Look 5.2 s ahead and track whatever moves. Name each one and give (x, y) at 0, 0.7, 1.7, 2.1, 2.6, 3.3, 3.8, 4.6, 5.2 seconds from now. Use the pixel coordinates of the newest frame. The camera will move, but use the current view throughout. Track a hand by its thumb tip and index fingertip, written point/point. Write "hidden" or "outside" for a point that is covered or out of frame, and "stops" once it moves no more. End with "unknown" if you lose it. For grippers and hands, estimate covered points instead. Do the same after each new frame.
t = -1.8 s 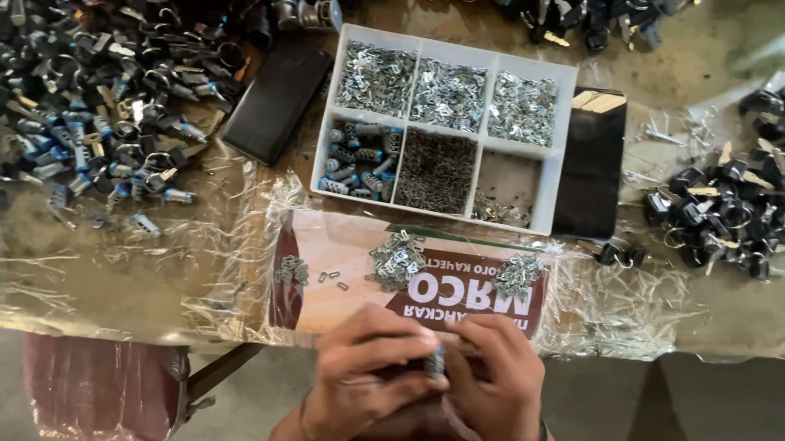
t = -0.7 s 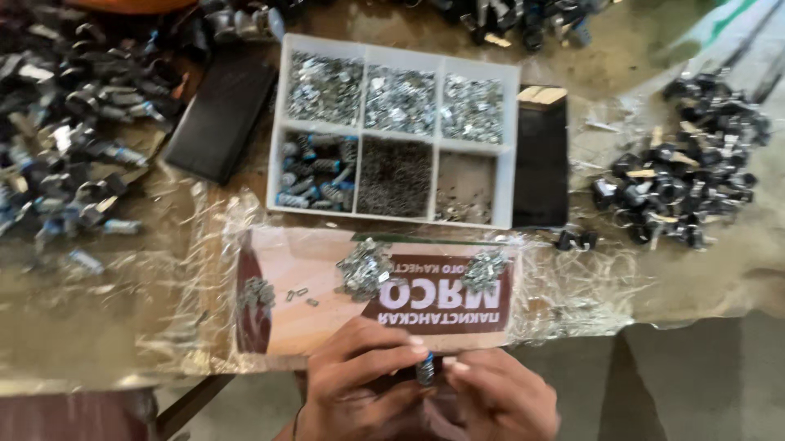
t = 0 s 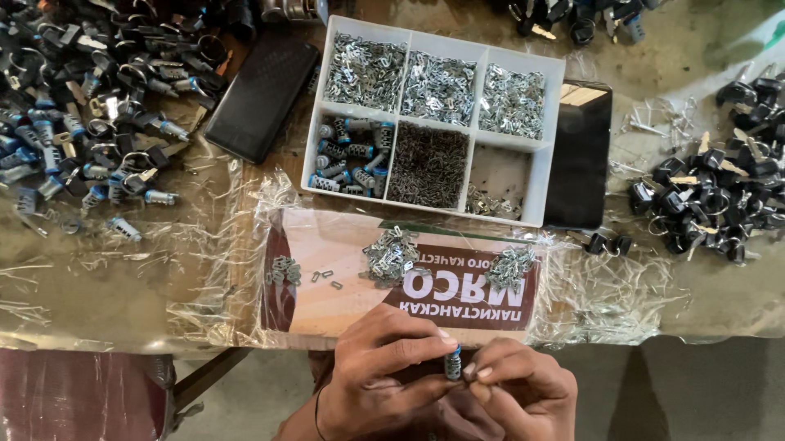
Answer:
lock cylinder with blue ring: (453, 363) (440, 361) (451, 361) (462, 367) (471, 373) (472, 371) (449, 336) (459, 347) (430, 346)
black-headed keys on a ring: (608, 245) (608, 245) (608, 245) (608, 245) (608, 245) (608, 245) (608, 245) (510, 347) (472, 356)
left hand: (450, 380)/(449, 341) (438, 371)/(435, 340) (454, 379)/(449, 340) (459, 383)/(461, 343) (468, 390)/(469, 350) (467, 387)/(470, 346) (441, 350)/(449, 328) (452, 348)/(455, 333) (422, 354)/(429, 344)
right hand: (474, 384)/(483, 376) (448, 368)/(459, 362) (466, 340)/(499, 310) (490, 365)/(501, 359) (475, 382)/(497, 378) (480, 376)/(482, 353) (576, 246)/(604, 227) (499, 348)/(506, 334) (469, 359)/(486, 348)

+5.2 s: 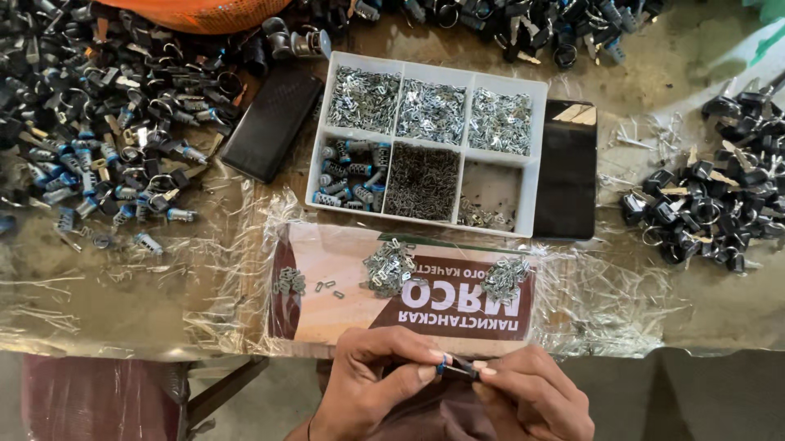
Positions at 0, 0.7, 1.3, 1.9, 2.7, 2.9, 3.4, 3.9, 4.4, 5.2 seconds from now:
black-headed keys on a ring: hidden hidden hidden (712, 187) (486, 371) (576, 329) (608, 290) (613, 284) stops
lock cylinder with blue ring: hidden hidden hidden hidden hidden hidden hidden hidden (448, 275) (412, 200)
left hand: (428, 373)/(434, 363) (444, 383)/(434, 359) (378, 335)/(364, 307) (402, 338)/(392, 311) (456, 377)/(465, 352) (376, 350)/(392, 333) (312, 272)/(294, 247) (329, 164)/(326, 148) (441, 296)/(438, 284) (408, 220)/(408, 173)
right hand: (476, 379)/(491, 367) (468, 379)/(467, 362) (605, 220)/(630, 195) (674, 179)/(687, 165) (474, 374)/(484, 347) (581, 330)/(585, 312) (606, 288)/(613, 279) (571, 314)/(564, 298) (450, 289)/(449, 260) (427, 186)/(425, 177)

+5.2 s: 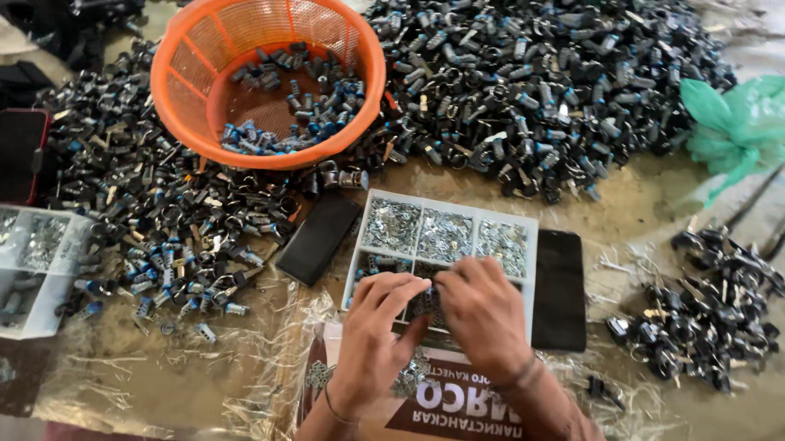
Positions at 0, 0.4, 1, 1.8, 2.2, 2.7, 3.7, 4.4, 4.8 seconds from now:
lock cylinder with blue ring: (426, 301) (432, 311) (444, 320) (442, 313) (439, 308) (439, 307) (442, 316) stops
left hand: (422, 318)/(423, 279) (440, 327)/(428, 294) (443, 337)/(438, 306) (443, 330)/(438, 299) (443, 327)/(435, 291) (439, 327)/(434, 290) (444, 332)/(439, 299) (446, 335)/(446, 300) (446, 331)/(438, 296)
right hand: (439, 287)/(437, 278) (451, 313)/(451, 313) (466, 315)/(459, 317) (456, 297)/(457, 278) (467, 305)/(466, 300) (466, 314)/(467, 301) (469, 319)/(473, 300) (468, 323)/(478, 306) (462, 302)/(455, 287)

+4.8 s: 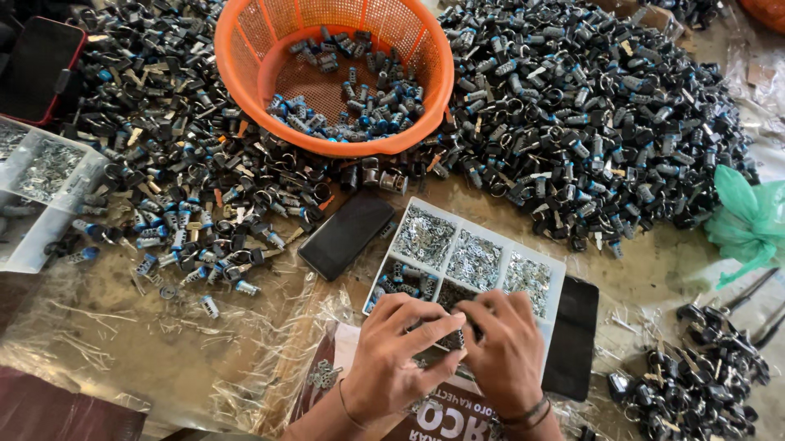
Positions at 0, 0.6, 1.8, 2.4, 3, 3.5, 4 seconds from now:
right hand: (465, 324)/(462, 308) (471, 315)/(476, 312) (469, 331)/(471, 330) stops

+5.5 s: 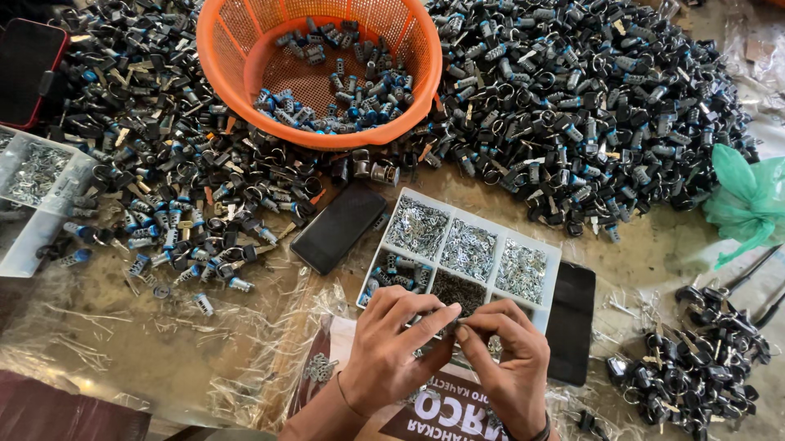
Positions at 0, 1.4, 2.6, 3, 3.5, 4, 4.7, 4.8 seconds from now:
lock cylinder with blue ring: (450, 327) (242, 427) (330, 434) outside outside outside outside outside
left hand: (449, 339)/(456, 306) outside/(228, 394) outside/(323, 412) outside outside outside outside outside
right hand: (463, 331)/(466, 327) outside/(347, 393) (360, 440)/(358, 404) outside outside outside outside outside

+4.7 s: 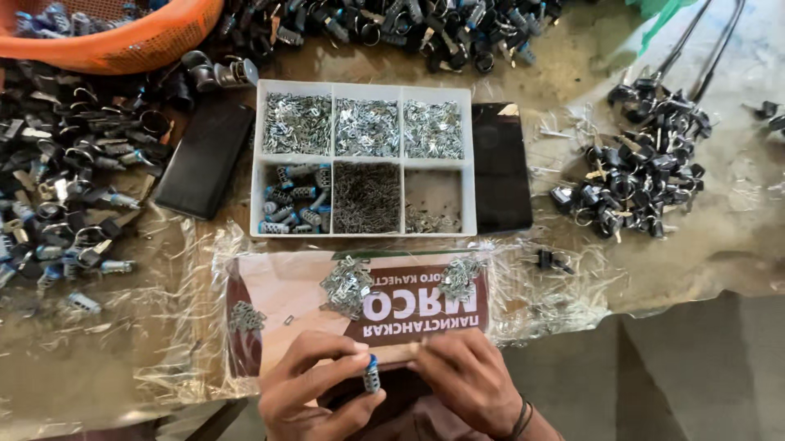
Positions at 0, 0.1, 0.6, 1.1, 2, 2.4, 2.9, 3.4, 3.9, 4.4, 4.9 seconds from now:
lock cylinder with blue ring: (370, 374) (387, 371) (409, 374) (415, 367) (418, 376) (427, 378) (428, 375) (308, 375) (314, 375) (389, 385) (401, 392)
left hand: (379, 391)/(363, 353) (391, 389)/(381, 352) (408, 392)/(402, 350) (412, 385)/(409, 352) (421, 391)/(412, 356) (423, 397)/(421, 358) (429, 391)/(421, 358) (320, 396)/(288, 360) (328, 394)/(297, 362) (392, 410)/(375, 364) (403, 414)/(389, 373)
right hand: (419, 375)/(413, 343) (417, 378)/(420, 362) (426, 374)/(431, 362) (430, 381)/(433, 365) (450, 374)/(458, 360) (445, 392)/(455, 380) (436, 387)/(441, 372) (357, 360)/(347, 336) (372, 374)/(357, 363) (403, 392)/(406, 377) (420, 370)/(427, 350)

